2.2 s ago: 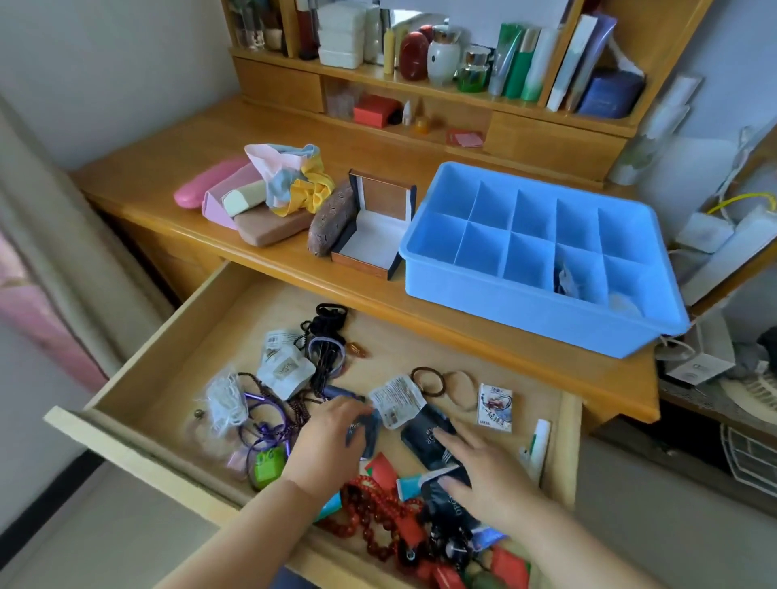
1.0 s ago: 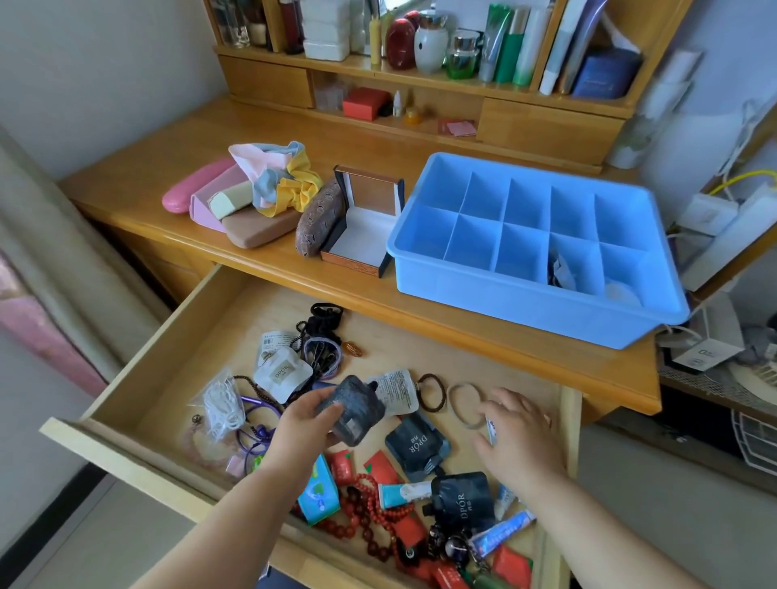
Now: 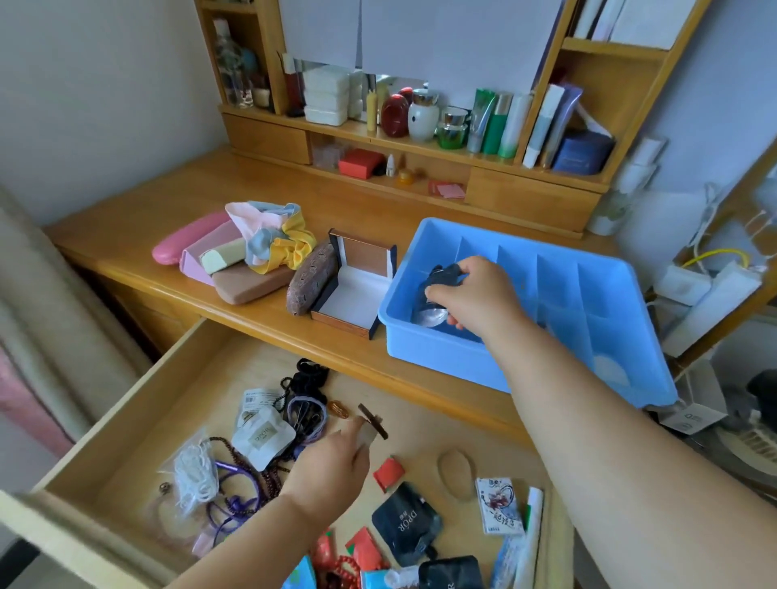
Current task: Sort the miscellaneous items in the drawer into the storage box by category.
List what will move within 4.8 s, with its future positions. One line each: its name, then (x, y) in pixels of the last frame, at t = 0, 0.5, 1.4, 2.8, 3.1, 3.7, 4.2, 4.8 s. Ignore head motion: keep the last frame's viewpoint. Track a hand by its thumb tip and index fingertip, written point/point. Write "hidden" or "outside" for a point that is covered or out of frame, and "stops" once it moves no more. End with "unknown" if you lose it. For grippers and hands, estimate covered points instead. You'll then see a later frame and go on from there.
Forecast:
dark spouted sample pouch: (435, 298) (408, 311) stops
dark spouted sample pouch: (452, 574) (452, 574) (452, 574) (452, 574) (452, 574) (452, 574) (452, 574) (454, 546)
white spouted sample pouch: (365, 434) (381, 386) (472, 322) (476, 313) (477, 309) (471, 328) stops
dark brown hair tie: (373, 421) (389, 342) (459, 278) (436, 269) stops
left hand: (361, 439)/(365, 424) (374, 359)/(387, 358) (475, 276)/(487, 287) (423, 293)/(427, 290) (407, 276)/(413, 279) (421, 295)/(413, 286) (383, 493)/(387, 470) (392, 522)/(396, 485)
right hand: (431, 288)/(442, 279) (431, 343)/(427, 350) (476, 307)/(477, 316) (480, 300)/(485, 311) (488, 290)/(487, 297) (476, 311)/(475, 308) (429, 532)/(434, 524) (456, 554)/(457, 545)

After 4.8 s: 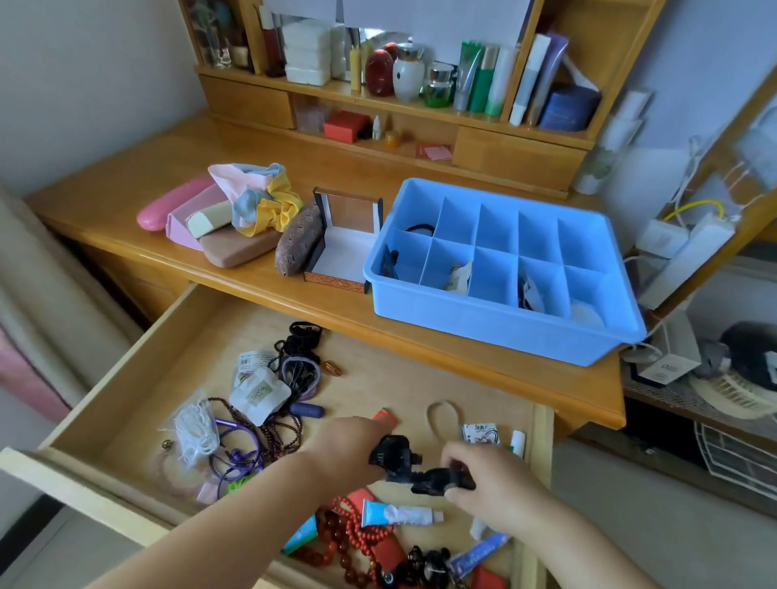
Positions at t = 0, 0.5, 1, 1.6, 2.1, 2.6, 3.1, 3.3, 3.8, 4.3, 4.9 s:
dark spouted sample pouch: (393, 457) (414, 201) (403, 262) (398, 260) hidden hidden hidden hidden hidden hidden hidden
dark spouted sample pouch: (442, 480) (470, 369) (481, 331) (420, 243) (401, 247) (398, 246) (399, 258) stops
white spouted sample pouch: (260, 395) (260, 395) (260, 395) (260, 395) (260, 395) (260, 395) (260, 395) (262, 391) (320, 414) (375, 411) (480, 300)
white spouted sample pouch: (251, 364) (251, 364) (251, 364) (251, 364) (251, 364) (251, 364) (251, 364) (251, 364) (251, 364) (260, 369) (327, 267)
left hand: (385, 463)/(388, 431) (400, 207)/(419, 194) (390, 240)/(422, 265) (400, 254)/(411, 236) (377, 235)/(400, 223) (355, 294)/(372, 272) (258, 413)/(245, 376) (278, 412)/(253, 373) (345, 466)/(331, 377) (269, 379)/(244, 359) (330, 255)/(333, 246)
right hand: (444, 486)/(445, 478) (455, 386)/(462, 359) (464, 347)/(473, 337) (412, 250)/(427, 225) (392, 249)/(408, 255) (381, 259)/(401, 256) outside/(387, 530) outside/(390, 537) (316, 417)/(311, 416) (371, 422)/(367, 416) (464, 308)/(468, 307)

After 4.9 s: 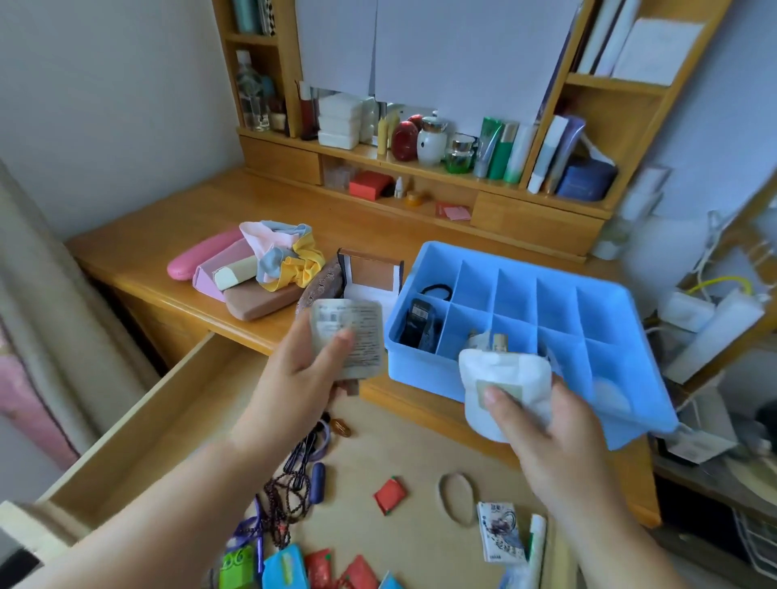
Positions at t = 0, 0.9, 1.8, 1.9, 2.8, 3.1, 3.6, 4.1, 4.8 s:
white spouted sample pouch: (505, 393) (563, 344) (475, 329) (473, 331) (467, 342) stops
white spouted sample pouch: (347, 339) (470, 345) (459, 326) (459, 325) (462, 331) (453, 331) stops
beige hair tie: (456, 498) (456, 498) (456, 498) (456, 498) (456, 498) (455, 499) (434, 320) (421, 286) (421, 286)
lavender hair tie: (317, 440) (317, 440) (317, 440) (317, 440) (317, 440) (317, 440) (317, 440) (317, 440) (357, 493)
black velvet scrunchie: (312, 394) (312, 394) (312, 394) (312, 394) (312, 394) (312, 394) (312, 394) (312, 394) (352, 436)
small red packet: (390, 494) (390, 494) (390, 494) (390, 494) (390, 494) (390, 494) (390, 494) (390, 494) (407, 522)
left hand: (351, 328)/(355, 318) (483, 321)/(465, 330) (452, 326)/(448, 340) (450, 324)/(446, 340) (453, 343)/(462, 334) (346, 504)/(363, 498) (315, 497)/(331, 491) (300, 489)/(315, 479) (346, 508)/(369, 458)
right hand: (485, 391)/(489, 389) (564, 329)/(560, 316) (475, 320)/(487, 295) (467, 318)/(474, 303) (476, 376)/(476, 368) (450, 512)/(455, 491) (444, 331)/(440, 341) (435, 270)/(430, 264) outside

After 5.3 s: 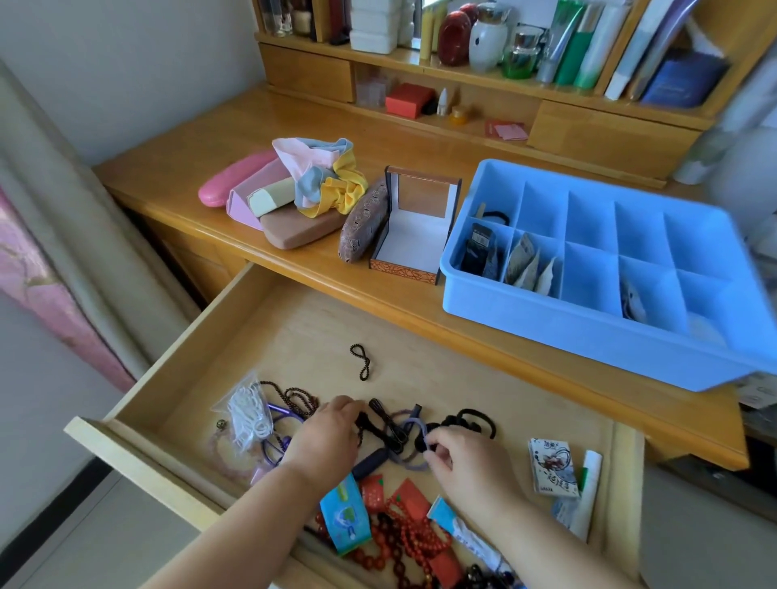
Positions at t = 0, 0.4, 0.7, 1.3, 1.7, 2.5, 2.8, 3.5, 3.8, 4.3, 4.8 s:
lavender hair tie: (413, 442) (436, 421) (454, 401) (523, 196) hidden hidden hidden hidden hidden hidden hidden
mauve hair tie: hidden (401, 435) (401, 435) (401, 435) (410, 441) (483, 419) (470, 433) (513, 197) (490, 208) (495, 213) (500, 217)
black hair tie: (476, 425) (476, 425) (476, 425) (476, 425) (476, 425) (476, 425) (467, 421) (506, 169) (485, 207) stops
brown beaded necklace: (297, 400) (297, 400) (297, 400) (297, 400) (297, 400) (297, 400) (297, 400) (297, 400) (297, 400) (297, 400) (336, 431)
long black hair clip: (409, 425) (409, 425) (409, 425) (409, 425) (410, 420) (427, 459) stops
dark alligator hair clip: (379, 427) (377, 434) (395, 438) (356, 400) (365, 395) stops
small red packet: (476, 476) (493, 495) stops
left hand: (350, 424)/(367, 391) (364, 433)/(366, 403) (387, 438)/(407, 400) (362, 402)/(354, 392) (404, 423)/(396, 414) (402, 403)/(412, 413) (384, 422)/(395, 426) (367, 427)/(383, 422) (375, 423)/(386, 419) (373, 427)/(384, 423) (313, 418)/(317, 400)
right hand: (423, 440)/(422, 429) (437, 410)/(439, 418) (465, 391)/(469, 393) (501, 199)/(500, 200) (482, 264)/(477, 257) (490, 407)/(481, 415) (479, 411)/(478, 414) (533, 190)/(526, 177) (508, 191)/(486, 194) (491, 193)/(489, 208) (428, 494)/(416, 468)

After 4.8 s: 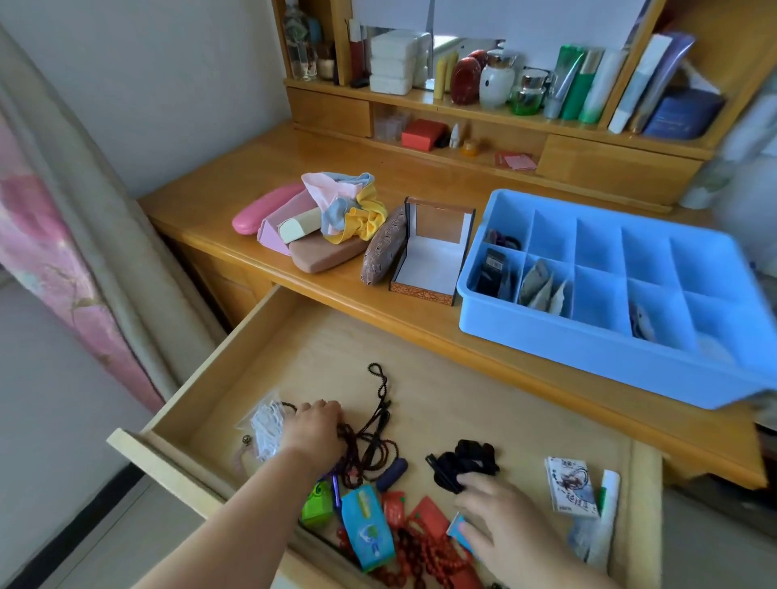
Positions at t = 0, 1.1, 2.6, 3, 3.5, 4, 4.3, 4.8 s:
brown beaded necklace: (357, 448) (406, 338) (499, 498) (492, 504) (498, 489) (488, 470) (480, 447) (505, 450)
left hand: (335, 435)/(337, 417) (324, 264)/(356, 278) (492, 481)/(498, 500) (483, 464)/(495, 484) (471, 474)/(476, 491) (435, 428)/(443, 449) (392, 434)/(383, 446) (321, 438)/(338, 466)
right hand: (449, 510)/(436, 484) (525, 492)/(517, 512) (502, 486)/(484, 489) (490, 498)/(473, 485) (507, 467)/(504, 487) (522, 443)/(566, 498) (636, 395)/(565, 412) (671, 336)/(669, 307)

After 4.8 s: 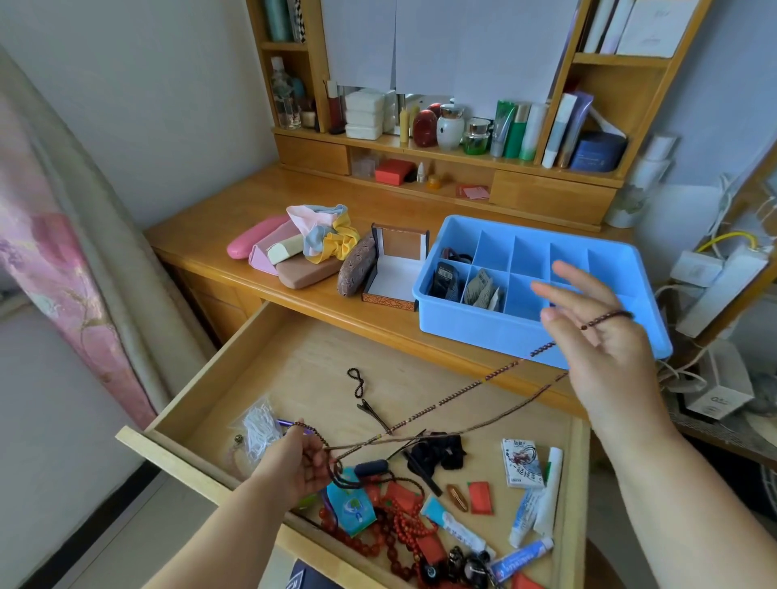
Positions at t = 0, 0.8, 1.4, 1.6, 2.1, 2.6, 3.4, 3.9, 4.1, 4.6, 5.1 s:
brown beaded necklace: (443, 409) (441, 431) (431, 398) (415, 408) (419, 418) (433, 416) (444, 415) (443, 432) (443, 438) (434, 436) (440, 438)
left hand: (304, 428)/(318, 448) (312, 406)/(326, 421) (459, 372)/(438, 371) (438, 334)/(439, 337) (397, 387)/(401, 397) (394, 366)/(394, 382) (416, 381)/(426, 398) (440, 397)/(423, 416) (437, 412)/(422, 427) (430, 410)/(431, 418) (430, 415)/(427, 415)
right hand: (541, 308)/(532, 287) (567, 384)/(544, 394) (405, 428)/(401, 406) (405, 417)/(400, 440) (407, 412)/(394, 407) (425, 405)/(414, 406) (431, 378)/(409, 374) (428, 387)/(424, 421) (433, 386)/(430, 428) (431, 383)/(437, 417) (426, 384)/(424, 412)

